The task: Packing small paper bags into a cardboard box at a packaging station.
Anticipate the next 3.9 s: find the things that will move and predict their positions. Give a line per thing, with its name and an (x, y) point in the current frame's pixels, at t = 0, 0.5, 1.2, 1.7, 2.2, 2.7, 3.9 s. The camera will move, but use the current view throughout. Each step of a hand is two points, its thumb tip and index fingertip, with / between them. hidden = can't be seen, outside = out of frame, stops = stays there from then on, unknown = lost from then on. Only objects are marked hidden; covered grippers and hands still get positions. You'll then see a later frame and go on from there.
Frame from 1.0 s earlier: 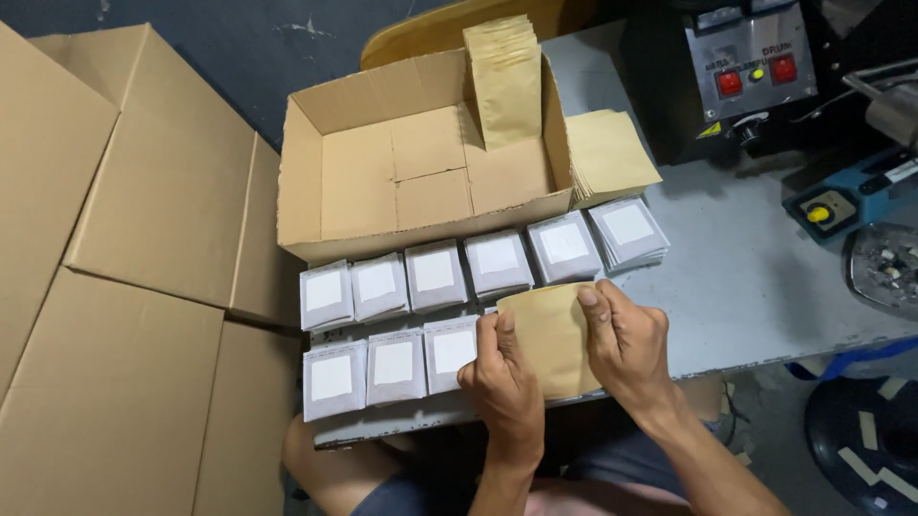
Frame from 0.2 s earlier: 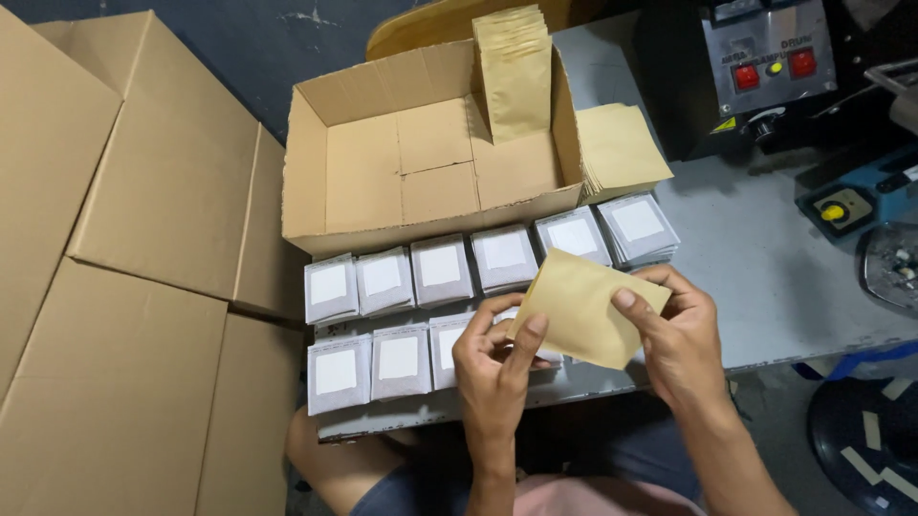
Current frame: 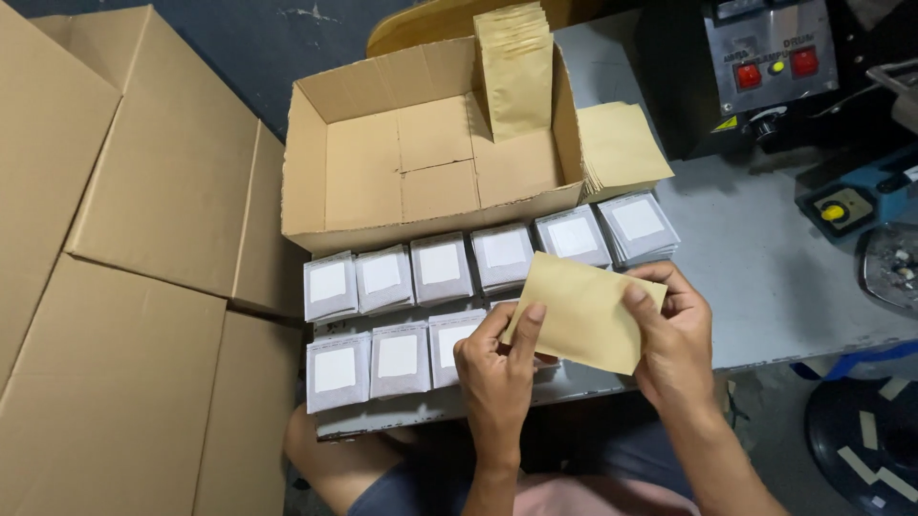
tan kraft paper bag: (585, 312) (580, 306) (543, 210) (509, 97) stops
tan kraft paper bag: (624, 145) (624, 145) (624, 145) (624, 145) hidden hidden (626, 189)
left hand: (537, 306)/(540, 330) (519, 306)/(534, 319) (511, 190)/(497, 189) (475, 88)/(475, 79) (485, 101)/(477, 76) (482, 100)/(468, 74) (513, 292)/(495, 257)
right hand: (629, 288)/(629, 287) (668, 272)/(630, 282) (555, 188)/(571, 178) (533, 85)/(535, 60) (538, 81)/(539, 59) (553, 71)/(551, 46) (644, 207)/(668, 177)

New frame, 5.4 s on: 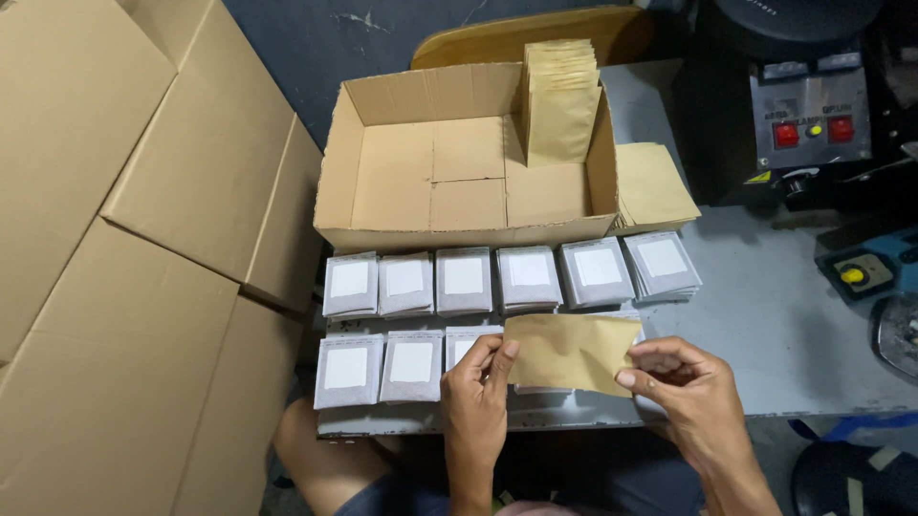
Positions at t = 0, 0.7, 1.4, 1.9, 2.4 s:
tan kraft paper bag: (571, 354) (578, 354) (589, 387) (615, 370) (568, 349)
left hand: (516, 345)/(519, 359) (521, 351)/(526, 359) (529, 355)/(540, 366) (553, 381)/(543, 358) (608, 366)/(513, 298)
right hand: (617, 377)/(629, 353) (631, 366)/(627, 371) (670, 391)/(606, 375) (723, 390)/(643, 352) (581, 461)/(588, 358)

